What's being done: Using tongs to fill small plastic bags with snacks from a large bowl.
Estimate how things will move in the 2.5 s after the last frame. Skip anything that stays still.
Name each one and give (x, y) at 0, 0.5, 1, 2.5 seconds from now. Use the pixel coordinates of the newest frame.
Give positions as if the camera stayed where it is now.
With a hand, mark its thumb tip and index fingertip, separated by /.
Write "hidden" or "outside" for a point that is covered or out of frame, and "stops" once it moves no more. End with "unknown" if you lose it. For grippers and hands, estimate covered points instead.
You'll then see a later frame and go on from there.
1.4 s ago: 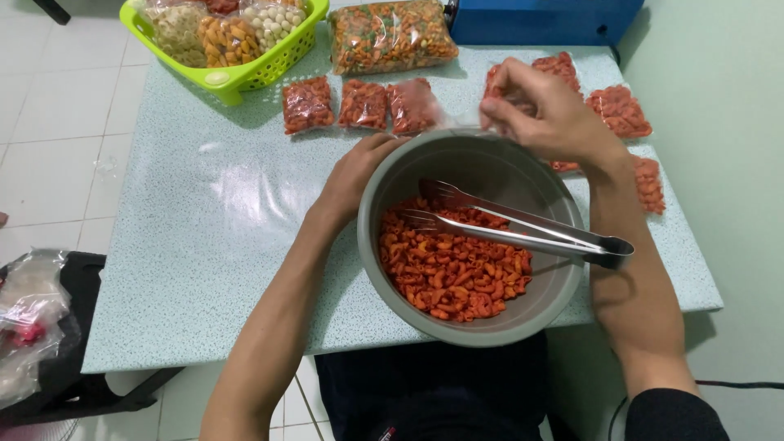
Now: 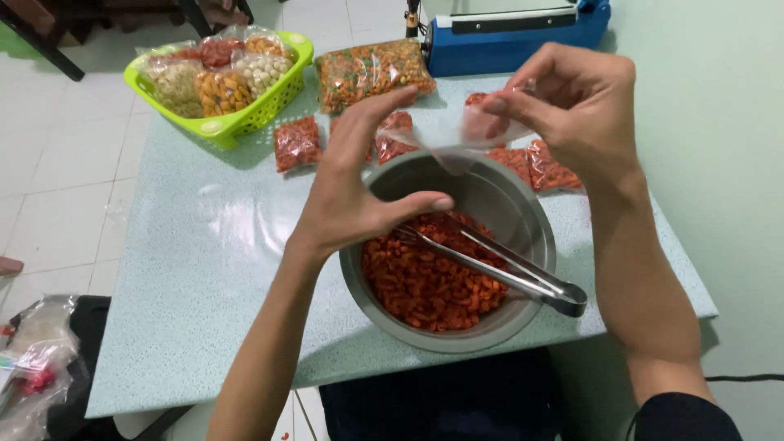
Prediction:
small empty clear plastic bag: (472, 129) (466, 119) (467, 81) (439, 94)
left hand: (440, 194)/(412, 98) (412, 146)/(401, 136) (447, 114)/(432, 90) (424, 79)/(423, 78)
right hand: (484, 90)/(502, 98) (507, 87)/(518, 83) (480, 69)/(497, 63) (432, 104)/(448, 103)

